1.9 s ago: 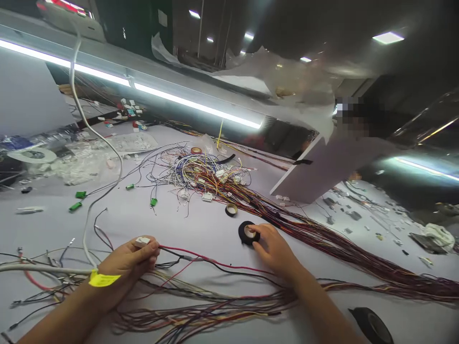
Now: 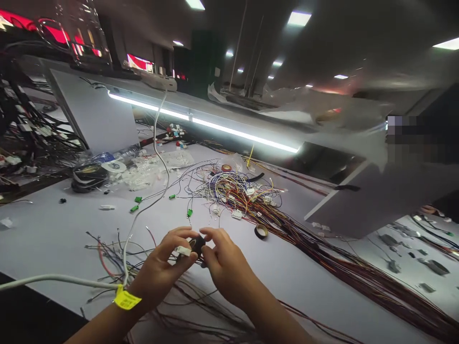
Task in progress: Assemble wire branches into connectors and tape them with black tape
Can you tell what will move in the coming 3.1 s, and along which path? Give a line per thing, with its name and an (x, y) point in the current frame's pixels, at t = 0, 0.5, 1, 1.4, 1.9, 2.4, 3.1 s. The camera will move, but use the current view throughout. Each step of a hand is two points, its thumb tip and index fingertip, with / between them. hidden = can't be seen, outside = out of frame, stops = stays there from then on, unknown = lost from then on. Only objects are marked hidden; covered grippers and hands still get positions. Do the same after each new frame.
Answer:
multicolored wire harness with white connector: (197, 294) (179, 308) (187, 318) (216, 298) (201, 296) (237, 311) (232, 316)
large black tape roll: (200, 248) (203, 283) (206, 292) (228, 250) (222, 277) (225, 280) (233, 279)
left hand: (198, 256)/(193, 253) (200, 249)/(197, 252) (203, 249)/(198, 250) (219, 264)/(227, 264) (220, 236)/(219, 231) (231, 240)/(230, 236) (240, 234)/(235, 230)
right hand: (206, 249)/(200, 231) (208, 274)/(200, 252) (217, 289)/(206, 275) (228, 243)/(229, 233) (225, 278)/(226, 265) (240, 269)/(248, 238) (237, 284)/(241, 261)

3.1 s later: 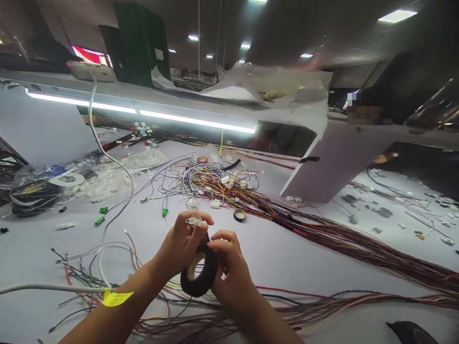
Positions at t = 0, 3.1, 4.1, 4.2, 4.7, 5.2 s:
multicolored wire harness with white connector: (197, 306) (200, 292) (184, 291) (193, 292) (192, 283) (199, 288)
large black tape roll: (199, 270) (286, 238) stops
left hand: (204, 226)/(199, 223) (72, 226)/(71, 228) (170, 329)/(182, 315) (172, 312)/(184, 292) (117, 256)/(109, 261) (183, 259)/(193, 256)
right hand: (207, 273)/(208, 250) (254, 294)/(252, 286) (185, 264)/(185, 268) (188, 256)/(188, 259) (202, 234)/(198, 237) (200, 242)/(197, 243)

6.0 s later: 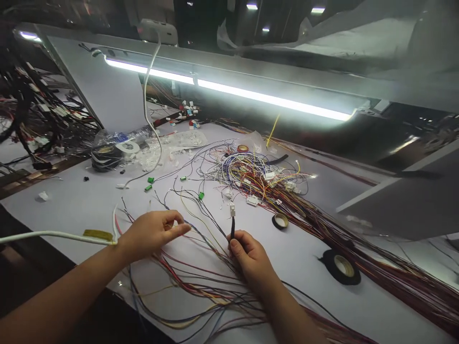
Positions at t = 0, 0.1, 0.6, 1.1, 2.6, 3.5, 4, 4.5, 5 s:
multicolored wire harness with white connector: (219, 277) (219, 278) (216, 276) (218, 275) (229, 290) (214, 270) (210, 273) (215, 275) (219, 274)

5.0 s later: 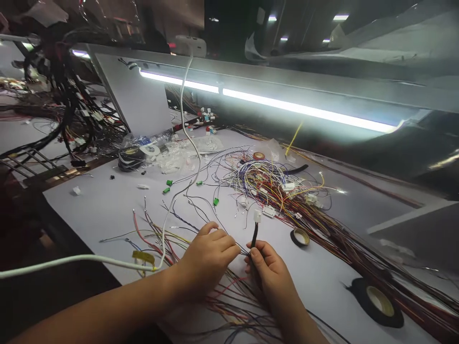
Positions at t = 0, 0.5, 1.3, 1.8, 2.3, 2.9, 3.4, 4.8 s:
multicolored wire harness with white connector: (233, 289) (247, 309) (173, 253) (172, 243) (189, 250) (209, 247) (203, 243) (204, 250)
small white connector: (143, 186) (143, 186) (143, 186) (143, 186) (152, 190) (116, 202) hidden (208, 208)
left hand: (232, 254)/(239, 256) (241, 282)/(244, 265) (183, 220)/(182, 227) (181, 207)/(185, 209) (156, 195)/(158, 194) (117, 202)/(113, 201) (187, 243)/(195, 238) (205, 207)/(205, 204)
right hand: (251, 249)/(246, 247) (249, 250)/(244, 246) (199, 249)/(181, 226) (198, 229)/(189, 220) (209, 214)/(202, 213) (231, 206)/(229, 203) (223, 207)/(221, 208) (217, 213)/(213, 212)

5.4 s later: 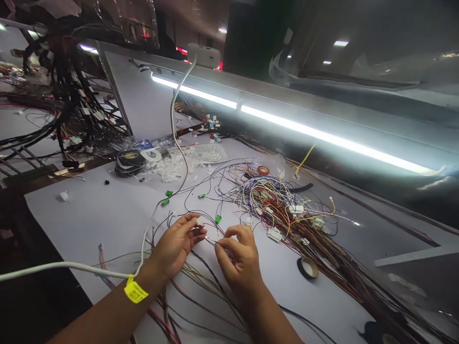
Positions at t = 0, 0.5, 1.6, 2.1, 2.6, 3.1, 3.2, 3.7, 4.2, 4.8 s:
multicolored wire harness with white connector: (208, 287) (205, 290) (201, 297) outside outside (204, 342) outside (200, 332) (200, 300) (195, 285)
small white connector: (200, 221) (207, 227) (192, 212) (205, 214) stops
left hand: (199, 221)/(198, 217) (207, 224)/(206, 221) (191, 213)/(191, 206) (167, 294)/(184, 270) outside unknown
right hand: (220, 244)/(214, 247) (223, 241)/(216, 244) (216, 241)/(209, 235) (248, 269)/(242, 251) outside (220, 315)/(220, 316) (222, 303)/(221, 308) (230, 303)/(229, 311) (205, 231)/(202, 232) (204, 245)/(201, 244)

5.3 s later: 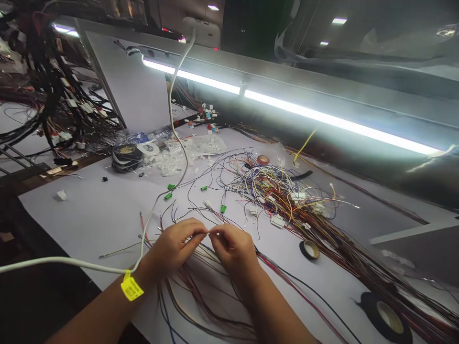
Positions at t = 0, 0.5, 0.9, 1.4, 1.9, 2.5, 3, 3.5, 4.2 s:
multicolored wire harness with white connector: (208, 277) (205, 278) (206, 276) (205, 275) (204, 277) (205, 277) (204, 278) (202, 278) (192, 276)
left hand: (203, 236)/(208, 236) (202, 234)/(206, 235) (203, 230)/(206, 225) (204, 230)/(207, 233) (202, 232)/(207, 238) (204, 233)/(207, 237) (202, 232)/(205, 235) (200, 231)/(202, 241) (196, 227)/(198, 236)

